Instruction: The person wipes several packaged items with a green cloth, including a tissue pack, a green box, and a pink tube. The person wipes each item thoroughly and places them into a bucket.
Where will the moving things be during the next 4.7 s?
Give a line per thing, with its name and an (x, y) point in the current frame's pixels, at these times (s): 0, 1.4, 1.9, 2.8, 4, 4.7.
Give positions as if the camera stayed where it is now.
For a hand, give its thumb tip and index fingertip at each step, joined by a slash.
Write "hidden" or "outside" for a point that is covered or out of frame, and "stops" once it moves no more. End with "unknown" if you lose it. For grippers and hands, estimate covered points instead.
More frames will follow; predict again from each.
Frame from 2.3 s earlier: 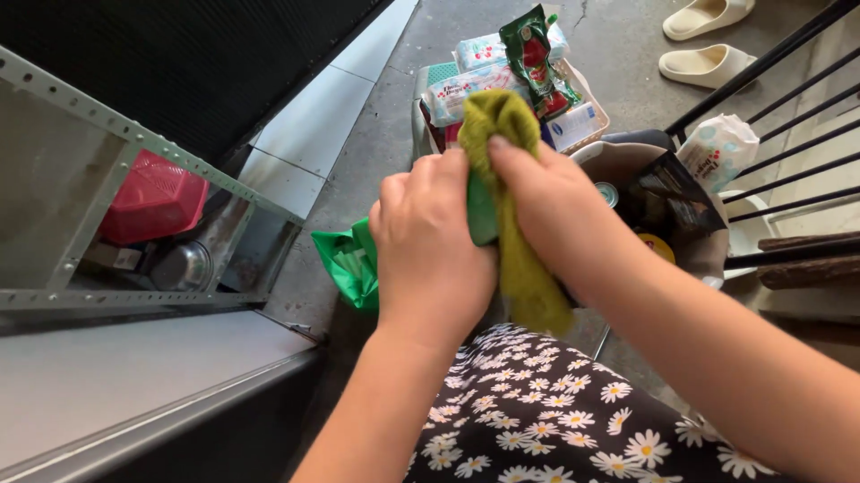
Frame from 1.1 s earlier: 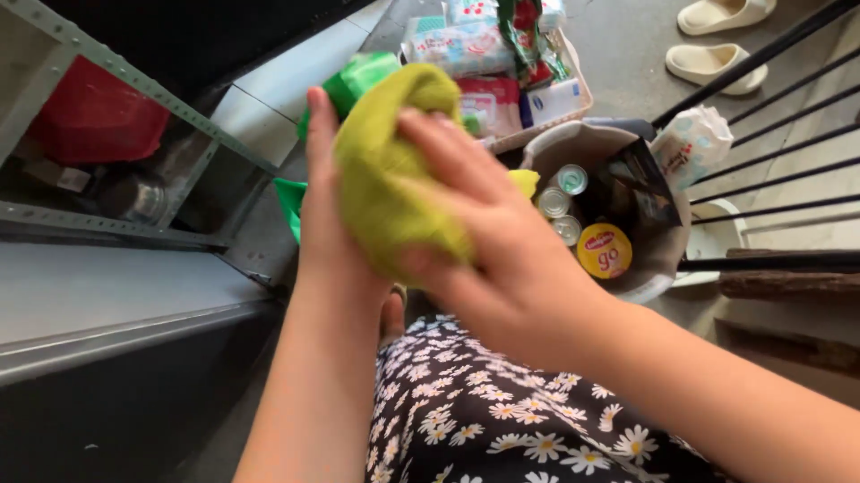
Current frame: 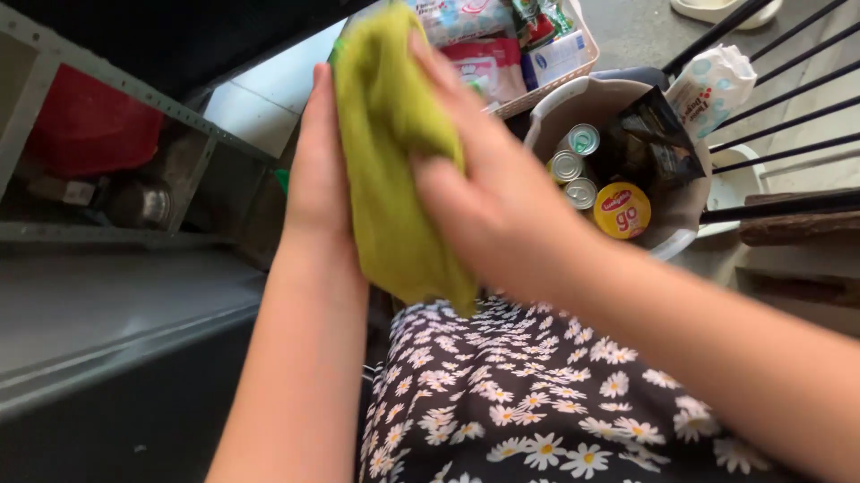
olive green cloth: (394, 161) (477, 170) (497, 160) (450, 112) (455, 124) (467, 83)
green tissue pack: (337, 60) (468, 239) (465, 221) (408, 149) (450, 93) (421, 142)
left hand: (323, 70)/(404, 50) (441, 109)/(494, 132) (452, 117)/(478, 156) (400, 88)/(462, 106) (433, 84)/(488, 107) (410, 55)/(471, 74)
right hand: (429, 159)/(403, 65) (506, 136)/(479, 136) (504, 167)/(489, 170) (440, 156)/(461, 119) (431, 180)/(454, 149) (448, 125)/(476, 103)

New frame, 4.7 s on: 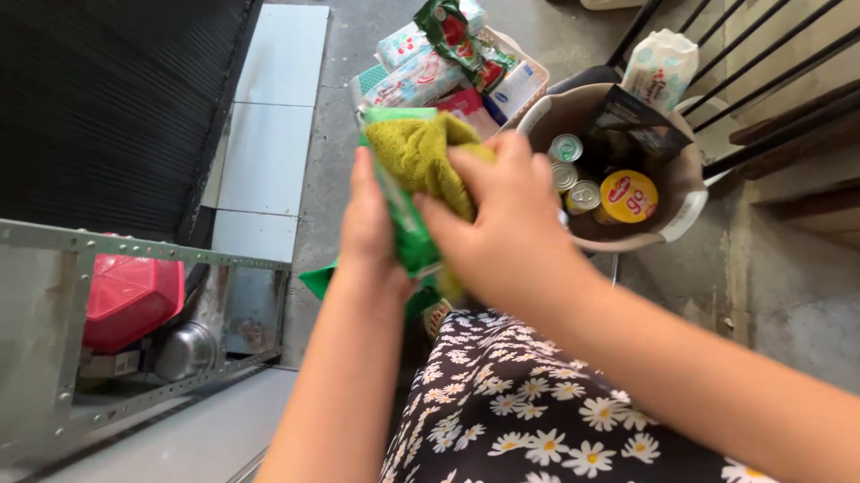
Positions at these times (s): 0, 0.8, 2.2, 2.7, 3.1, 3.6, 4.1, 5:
olive green cloth: (426, 161) (479, 105) (447, 166) (446, 185) (526, 139) (475, 144) (470, 160) (486, 144)
green tissue pack: (407, 215) (458, 211) (455, 258) (443, 249) (493, 221) (470, 200) (467, 207) hidden
left hand: (364, 149)/(424, 136) (417, 140)/(471, 146) (431, 163)/(476, 155) (407, 173)/(461, 162) (494, 168)/(506, 169) (502, 203)/(459, 150) (485, 198)/(448, 157) (473, 209)/(444, 167)
right hand: (425, 205)/(441, 172) (472, 145)/(483, 107) (456, 214)/(462, 162) (461, 229)/(451, 186) (512, 128)/(496, 135) (470, 171)/(470, 155) (478, 178)/(470, 164) (481, 192)/(469, 168)

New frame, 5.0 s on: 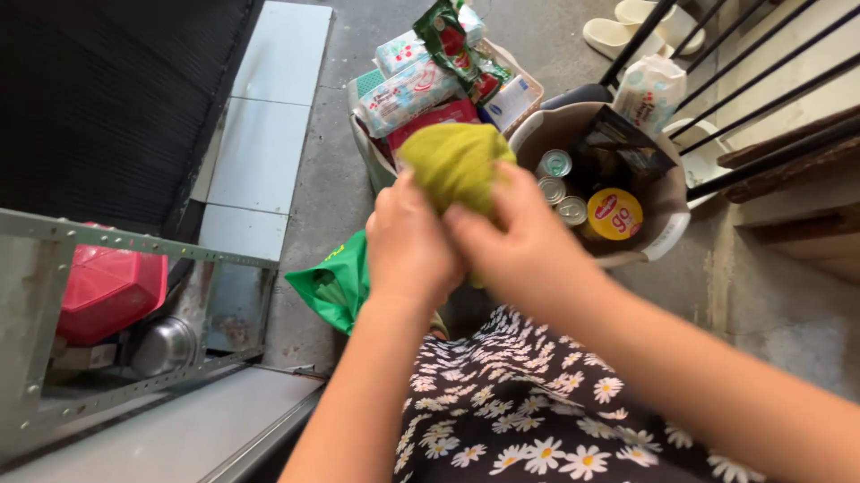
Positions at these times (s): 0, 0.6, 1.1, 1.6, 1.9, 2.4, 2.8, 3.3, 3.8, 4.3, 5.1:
olive green cloth: (457, 164) (461, 155) (494, 169) (505, 167) (479, 176) (564, 244) (454, 191) (460, 202) (480, 163) (435, 164) (382, 235)
green tissue pack: hidden hidden (473, 215) (490, 217) (498, 214) (515, 207) (404, 207) (421, 220) (451, 252) (442, 271) (414, 171)
left hand: (448, 224)/(417, 181) (455, 202)/(437, 167) (479, 225)/(449, 170) (495, 236)/(480, 167) (455, 219)/(432, 172) (553, 228)/(486, 149) (382, 163)/(432, 151) (398, 155)/(449, 154) (434, 190)/(482, 184) (413, 200)/(462, 194) (390, 203)/(434, 184)
right hand: (452, 213)/(440, 187) (466, 202)/(467, 159) (493, 198)/(477, 182) (506, 169)/(483, 166) (468, 236)/(470, 194) (523, 154)/(477, 180) (452, 237)/(440, 188) (465, 244)/(471, 204) (454, 217)/(463, 166) (420, 226)/(427, 155) (427, 278)/(396, 226)

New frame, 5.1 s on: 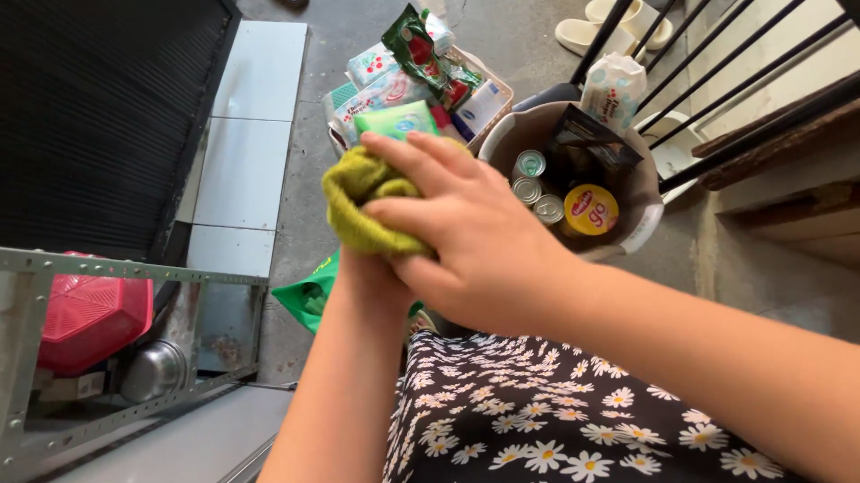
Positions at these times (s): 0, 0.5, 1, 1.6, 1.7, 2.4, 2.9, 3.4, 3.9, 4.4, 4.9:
olive green cloth: (363, 201) (374, 178) (414, 102) (397, 123) (379, 117) (304, 218) (355, 56) (478, 34) (496, 46) (483, 100) (453, 145)
green tissue pack: (396, 134) (410, 137) (463, 227) (419, 207) (408, 203) (342, 176) (399, 185) (479, 174) (510, 201) (469, 186) (425, 154)
left hand: (372, 170)/(418, 147) (385, 168)/(439, 154) (397, 155)/(472, 156) (467, 195)/(395, 180) (457, 185)/(393, 183) (322, 212)/(353, 188) (338, 163)/(385, 139) (420, 105)/(481, 86) (462, 113)/(523, 102) (433, 104)/(492, 100) (402, 119)/(463, 110)
right hand: (411, 245)/(378, 192) (392, 226)/(377, 188) (413, 126)/(426, 108) (382, 166)/(386, 148) (363, 160)/(366, 135) (349, 264)/(302, 200) (363, 117)/(344, 54) (474, 67)/(474, 6) (497, 102)/(484, 53) (491, 134)/(501, 60) (459, 190)/(448, 143)

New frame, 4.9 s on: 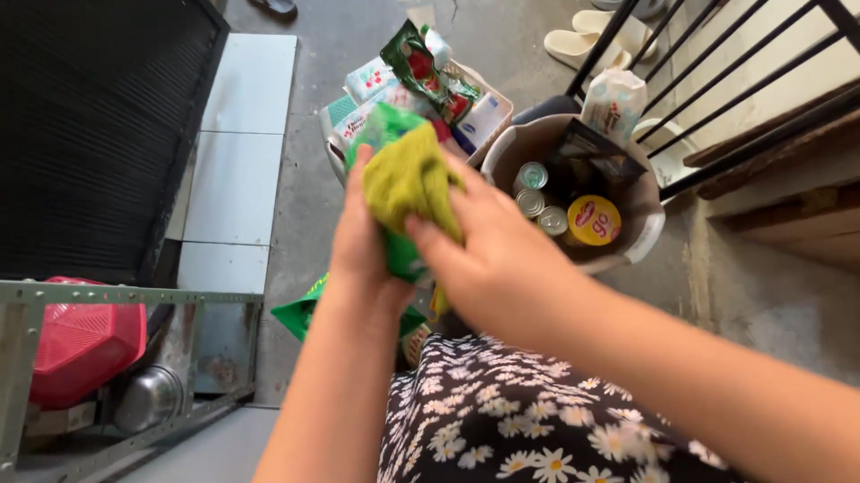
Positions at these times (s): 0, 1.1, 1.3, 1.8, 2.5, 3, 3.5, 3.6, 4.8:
olive green cloth: (410, 181) (399, 193) (410, 122) (373, 172) (469, 164) (377, 149) (365, 164) (386, 129) (328, 202)
green tissue pack: (390, 188) (379, 147) (434, 225) (433, 275) (419, 188) (402, 210) hidden hidden (324, 135)
left hand: (366, 156)/(425, 147) (363, 158)/(422, 147) (387, 153)/(439, 132) (433, 209)/(404, 172) (451, 219)/(393, 150) (425, 212)/(373, 164) (429, 218)/(391, 168) (420, 199)/(378, 140) (287, 151)/(334, 126)
right hand: (417, 224)/(407, 179) (415, 233)/(418, 170) (414, 167)/(405, 113) (404, 204)/(378, 189) (427, 122)/(411, 147) (378, 130)/(369, 126) (351, 201)/(362, 156) (361, 150)/(367, 126) (377, 253)/(327, 171)

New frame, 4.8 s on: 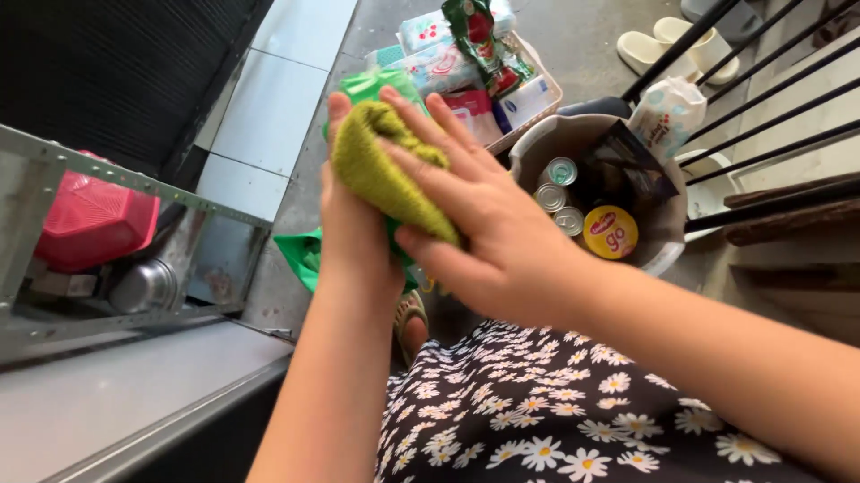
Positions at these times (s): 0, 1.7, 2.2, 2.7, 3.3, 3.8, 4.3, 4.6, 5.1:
olive green cloth: (383, 172) (398, 195) (407, 200) (443, 202) (437, 203) (346, 170) (388, 199) (452, 138) (393, 192)
green tissue pack: (376, 114) (386, 114) (385, 119) (421, 110) (388, 203) (365, 266) (360, 232) (453, 242) (340, 194)
left hand: (343, 122)/(385, 108) (341, 160)/(412, 130) (361, 160)/(425, 135) (399, 166)/(455, 152) (397, 165)/(448, 144) (349, 154)/(396, 149) (326, 166)/(398, 166) (409, 175)/(469, 182) (300, 156)/(360, 142)

